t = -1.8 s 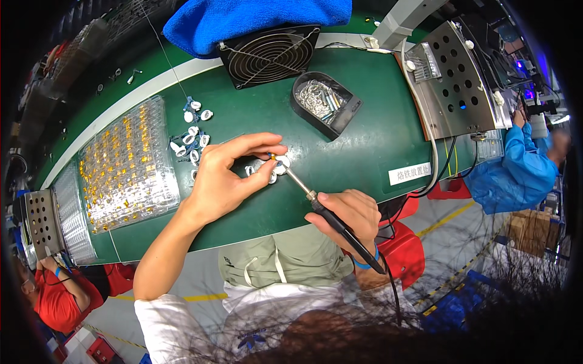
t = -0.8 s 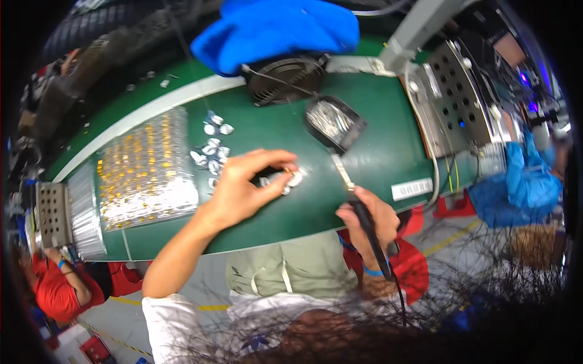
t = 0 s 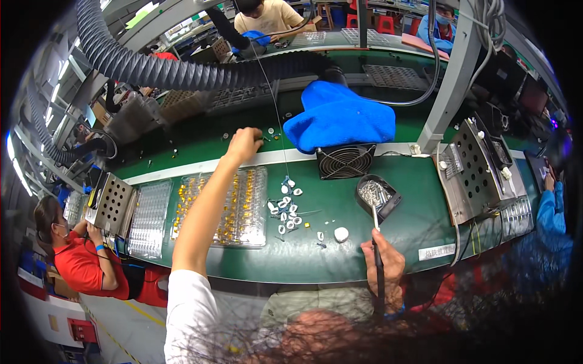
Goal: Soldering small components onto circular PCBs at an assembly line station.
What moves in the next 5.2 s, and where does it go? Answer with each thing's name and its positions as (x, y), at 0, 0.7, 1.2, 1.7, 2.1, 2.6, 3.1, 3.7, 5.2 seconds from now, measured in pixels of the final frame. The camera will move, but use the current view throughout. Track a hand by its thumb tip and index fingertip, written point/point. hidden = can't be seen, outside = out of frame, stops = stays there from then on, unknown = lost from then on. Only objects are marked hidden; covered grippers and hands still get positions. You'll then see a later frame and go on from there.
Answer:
black-handled soldering iron: (378, 255) (369, 253) (362, 250) (368, 249) (373, 252) (372, 249) (375, 261) (372, 280) (372, 280)
small yellow component: hidden hidden hidden hidden hidden (193, 204) (309, 222) (342, 230) (340, 229)
left hand: (259, 141)/(259, 134) (328, 233)/(332, 229) (287, 195)/(287, 191) (246, 132)/(248, 125) (230, 160)/(232, 152) (189, 211)/(191, 204) (298, 221)/(304, 214) (336, 230)/(340, 225) (336, 233)/(344, 222)
right hand: (364, 247)/(375, 228) (355, 250)/(355, 244) (350, 255)/(349, 248) (351, 254)/(353, 246) (356, 249)/(359, 243) (357, 249)/(359, 243) (359, 261)/(365, 244) (356, 274)/(373, 262) (354, 277)/(370, 263)

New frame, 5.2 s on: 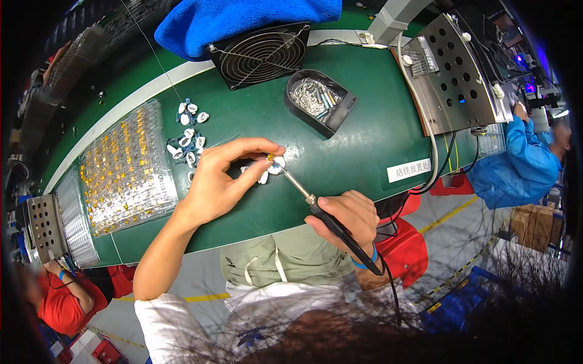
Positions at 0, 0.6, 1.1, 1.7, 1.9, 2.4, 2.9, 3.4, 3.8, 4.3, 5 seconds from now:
black-handled soldering iron: (330, 221) (328, 222) (334, 219) (331, 189) (320, 185) (331, 189) (317, 182) (311, 180) (314, 177) (323, 194) (330, 221)
white and blue round PCB piece: (276, 167) (276, 167) (276, 167) (142, 77) hidden hidden hidden hidden hidden hidden hidden
white and blue round PCB piece: hidden hidden hidden hidden hidden (122, 79) (275, 161) stops
small yellow component: hidden hidden hidden hidden hidden hidden hidden hidden (95, 174) (189, 146) (272, 156)
left hand: (266, 164)/(273, 146) (266, 164)/(276, 144) (264, 163)/(274, 143) (137, 79)/(139, 70) (106, 77)/(113, 62) (123, 87)/(121, 81) (260, 169)/(264, 164) (161, 177)/(159, 167) (95, 180)/(91, 170) (180, 159)/(182, 147) (265, 162)/(269, 152)
right hand: (305, 219)/(322, 199) (304, 218)/(320, 199) (306, 220)/(325, 198) (309, 180)/(317, 153) (299, 182)/(305, 159) (310, 184)/(311, 166) (293, 184)/(297, 177) (290, 183)/(289, 177) (289, 181)/(292, 174) (298, 190)/(299, 174) (306, 212)/(321, 193)

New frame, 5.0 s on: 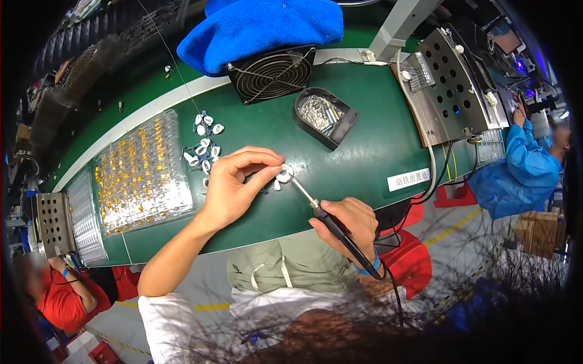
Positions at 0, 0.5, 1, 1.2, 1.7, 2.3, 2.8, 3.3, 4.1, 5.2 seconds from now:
black-handled soldering iron: (333, 227) (330, 225) (334, 224) (343, 221) (337, 224) (337, 224) (341, 221) (358, 183) (342, 188) (324, 191)
white and blue round PCB piece: (284, 175) (284, 175) (284, 175) (284, 175) (284, 175) (284, 175) (284, 175) (245, 158) hidden hidden
white and blue round PCB piece: hidden hidden hidden hidden hidden hidden hidden (146, 84) (171, 101) (284, 175)
left hand: (274, 172)/(278, 163) (274, 173)/(277, 164) (274, 173)/(278, 165) (275, 175)/(278, 162) (274, 177)/(276, 156) (275, 177)/(278, 157) (275, 176)/(280, 157) (223, 152)/(224, 139) (166, 106)/(166, 100) (153, 181)/(149, 171)
right hand: (311, 219)/(325, 201) (308, 221)/(320, 202) (311, 221)/(325, 201) (317, 222)/(333, 198) (312, 222)/(326, 202) (311, 222)/(326, 201) (315, 223)/(330, 201) (336, 174)/(347, 145) (322, 192)/(322, 175) (302, 192)/(301, 188)

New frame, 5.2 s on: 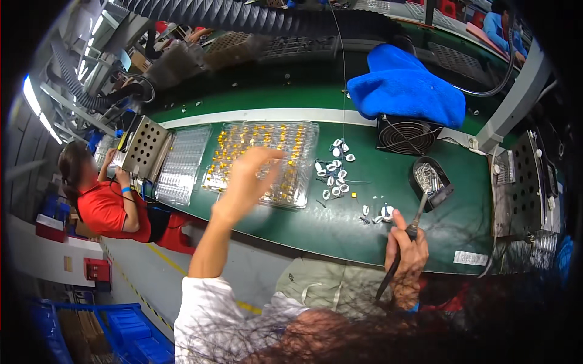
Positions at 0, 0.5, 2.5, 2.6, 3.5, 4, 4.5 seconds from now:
black-handled soldering iron: (408, 240) (408, 244) (406, 273) (406, 273) (402, 271) (400, 272) (405, 272)
small yellow component: hidden (232, 148) (372, 214) (372, 214) (372, 217) (372, 218) hidden
left hand: (280, 169)/(283, 159) (234, 156)/(235, 150) (379, 212)/(387, 204) stops
right hand: (391, 235)/(394, 230) (391, 237)/(397, 231) (388, 261)/(408, 252) (388, 261)/(408, 253) (383, 260)/(403, 249) (383, 260)/(401, 250) (386, 262)/(407, 251)

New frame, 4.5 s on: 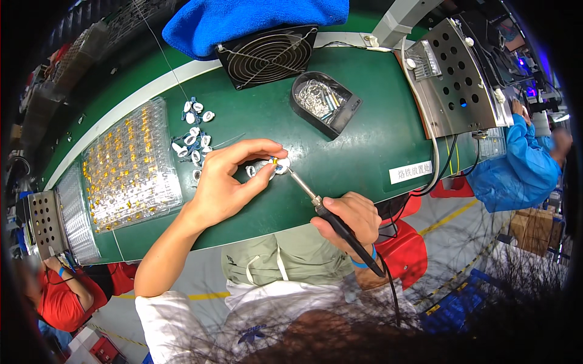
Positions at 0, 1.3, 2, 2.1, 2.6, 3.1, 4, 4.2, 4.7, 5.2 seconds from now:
black-handled soldering iron: (335, 223) (333, 184) (335, 191) (335, 193) (331, 199) (312, 188) (315, 184) (329, 186) (348, 221) (330, 220)
white and blue round PCB piece: hidden (95, 107) (104, 97) (110, 107) (271, 166) (272, 166) stops
small yellow component: hidden hidden hidden hidden hidden hidden (92, 192) (175, 154) (261, 155) (269, 163)
right hand: (306, 219)/(326, 199) (311, 178)/(321, 157) (311, 185)/(324, 166) (311, 188)/(326, 169) (306, 191)/(306, 179) (296, 191)/(283, 173) (293, 181)/(289, 168) (304, 187)/(305, 171) (323, 217)/(332, 187) (304, 214)/(321, 196)

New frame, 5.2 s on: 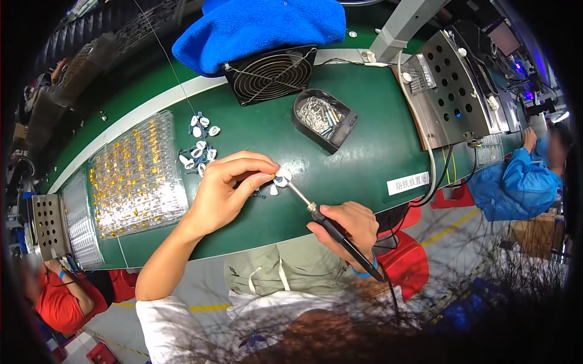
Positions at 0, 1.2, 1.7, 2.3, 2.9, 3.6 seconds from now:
black-handled soldering iron: (332, 229) (339, 227) (327, 198) (339, 232) (325, 233) (328, 232)
small yellow component: (273, 176) (277, 173) (280, 195) (275, 172) stops
left hand: (266, 177)/(274, 169) (265, 176)/(275, 170) (269, 196)/(274, 190) (264, 175)/(272, 169) stops
right hand: (307, 224)/(323, 207) (311, 225)/(327, 200) (282, 203)/(299, 162) (313, 237)/(326, 204) (303, 227)/(316, 209) (304, 229)/(319, 209)

